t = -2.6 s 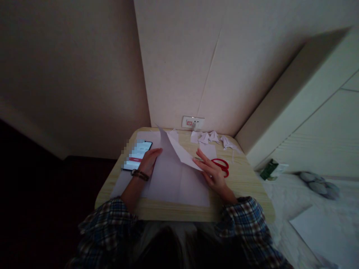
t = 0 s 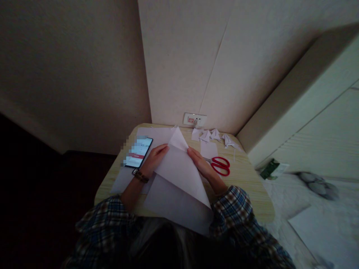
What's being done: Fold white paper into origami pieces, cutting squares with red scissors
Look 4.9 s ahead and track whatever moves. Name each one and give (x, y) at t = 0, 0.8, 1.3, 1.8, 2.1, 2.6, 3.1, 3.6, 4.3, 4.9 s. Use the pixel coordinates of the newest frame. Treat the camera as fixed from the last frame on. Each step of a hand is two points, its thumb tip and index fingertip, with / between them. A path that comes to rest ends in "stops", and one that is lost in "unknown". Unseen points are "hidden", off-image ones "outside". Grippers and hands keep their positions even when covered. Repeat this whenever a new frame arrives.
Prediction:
creased white paper sheet: (179, 182) (178, 182) (184, 173) (192, 177) (191, 176) (191, 177) (193, 173) (192, 169) (171, 162) (186, 160)
left hand: (170, 147)/(171, 146) (171, 146)/(170, 154) (178, 147)/(176, 158) (182, 152)/(187, 157) (177, 149)/(181, 150) (176, 152)/(181, 154) (177, 158)/(182, 157) (177, 154)/(179, 152) (175, 139)/(180, 130) (176, 144)/(178, 135)
right hand: (187, 148)/(179, 147) (188, 143)/(183, 134) (193, 118)/(183, 100) (207, 115)/(211, 117) (203, 111)/(206, 113) (203, 112)/(206, 114) (206, 110)/(208, 107) (223, 95)/(225, 100) (225, 96)/(223, 103) (230, 86)/(231, 99)

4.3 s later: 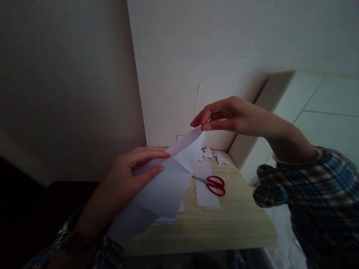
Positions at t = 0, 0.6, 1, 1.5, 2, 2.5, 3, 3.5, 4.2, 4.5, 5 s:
creased white paper sheet: (162, 187) (175, 184) (183, 183) (179, 126) (185, 155) (184, 169) (185, 170) (181, 172) (166, 176) (174, 176) (180, 174)
left hand: (165, 164)/(170, 156) (166, 168)/(169, 160) (172, 158)/(172, 149) (158, 165)/(160, 146) (161, 156)/(161, 154) (165, 163)/(164, 161) (163, 165)/(164, 164) (160, 165)/(160, 164) (147, 167)/(145, 165) (155, 169)/(152, 163) (157, 169)/(156, 162)
right hand: (202, 128)/(202, 133) (203, 122)/(206, 130) (196, 115)/(194, 121) (222, 88)/(227, 99) (219, 124)/(215, 119) (208, 152)/(206, 150) (210, 156)/(207, 153) (206, 171)/(203, 160) (193, 174)/(189, 170) (199, 172)/(196, 169) (205, 171)/(203, 168)

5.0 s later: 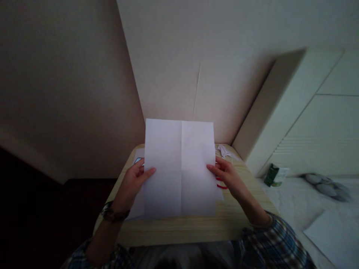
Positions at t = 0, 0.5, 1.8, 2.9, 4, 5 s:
creased white paper sheet: (181, 170) (182, 167) (181, 172) (173, 182) (179, 170) (182, 179)
left hand: (158, 167)/(157, 159) (157, 166)/(157, 160) (160, 161)/(174, 160) (163, 175)/(167, 162) (151, 166)/(161, 161) (167, 173)/(169, 168)
right hand: (206, 166)/(204, 162) (207, 164)/(205, 160) (190, 160)/(191, 159) (190, 164)/(189, 161) (209, 154)/(210, 160) (199, 160)/(195, 152)

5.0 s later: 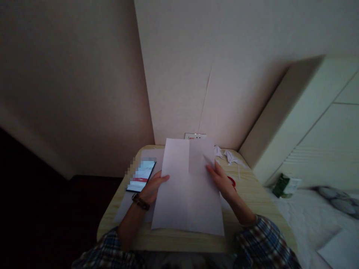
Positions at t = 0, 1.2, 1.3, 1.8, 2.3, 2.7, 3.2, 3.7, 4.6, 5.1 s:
creased white paper sheet: (188, 184) (191, 201) (191, 201) (191, 205) (182, 206) (180, 207) (182, 205) (203, 189) (210, 183) (210, 186)
left hand: (173, 177)/(175, 172) (196, 191)/(198, 176) (197, 192)/(197, 176) (200, 193)/(196, 173) (164, 178)/(163, 166) (169, 175)/(166, 169) (176, 182)/(173, 169) (187, 180)/(183, 158) (192, 177)/(194, 162) (190, 180)/(194, 165)
right hand: (206, 165)/(202, 156) (206, 167)/(202, 165) (204, 165)/(201, 162) (200, 174)/(193, 160) (200, 190)/(185, 168) (190, 194)/(176, 181) (187, 195)/(176, 180) (207, 169)/(210, 145) (205, 169)/(207, 151) (208, 163)/(208, 148)

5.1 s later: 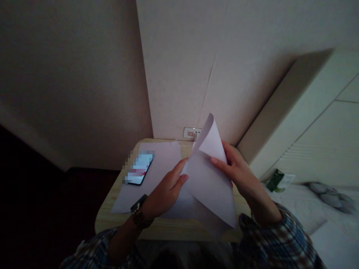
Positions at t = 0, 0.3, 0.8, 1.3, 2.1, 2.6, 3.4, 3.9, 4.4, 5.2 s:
creased white paper sheet: (209, 179) (211, 181) (213, 180) (215, 179) (213, 182) (212, 183) (214, 180) (214, 180) (212, 181) (213, 187)
left hand: (189, 173)/(193, 158) (192, 179)/(196, 161) (194, 176)/(194, 161) (192, 178)/(194, 164) (196, 177)/(196, 164) (194, 181)/(198, 167) (196, 178)/(197, 166) (195, 176)/(197, 165) (195, 179)/(201, 171) (193, 182)/(199, 173)
right hand: (208, 157)/(208, 142) (205, 156)/(207, 140) (205, 159)/(209, 139) (211, 153)/(207, 144) (206, 155)/(211, 143) (217, 148)/(210, 144) (217, 148)/(216, 139) (219, 149)/(218, 139) (219, 147)/(216, 147) (227, 142)/(219, 144)

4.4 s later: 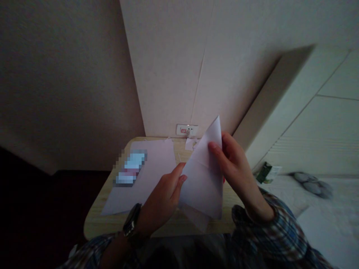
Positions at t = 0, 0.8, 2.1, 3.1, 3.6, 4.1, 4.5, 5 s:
creased white paper sheet: (203, 176) (203, 182) (203, 187) (203, 188) stops
left hand: (186, 175)/(192, 167) (184, 178)/(191, 169) (184, 183)/(190, 181) (182, 183)/(189, 182) (183, 184)/(190, 182) (185, 178)/(184, 194) (184, 179)/(189, 190) (183, 179)/(188, 188)
right hand: (209, 142)/(206, 142) (216, 137)/(209, 139) (221, 132)/(219, 138) (230, 128)/(222, 136) (234, 125)/(227, 131) (233, 124)/(227, 130) (231, 125)/(225, 131) (229, 124)/(222, 129)

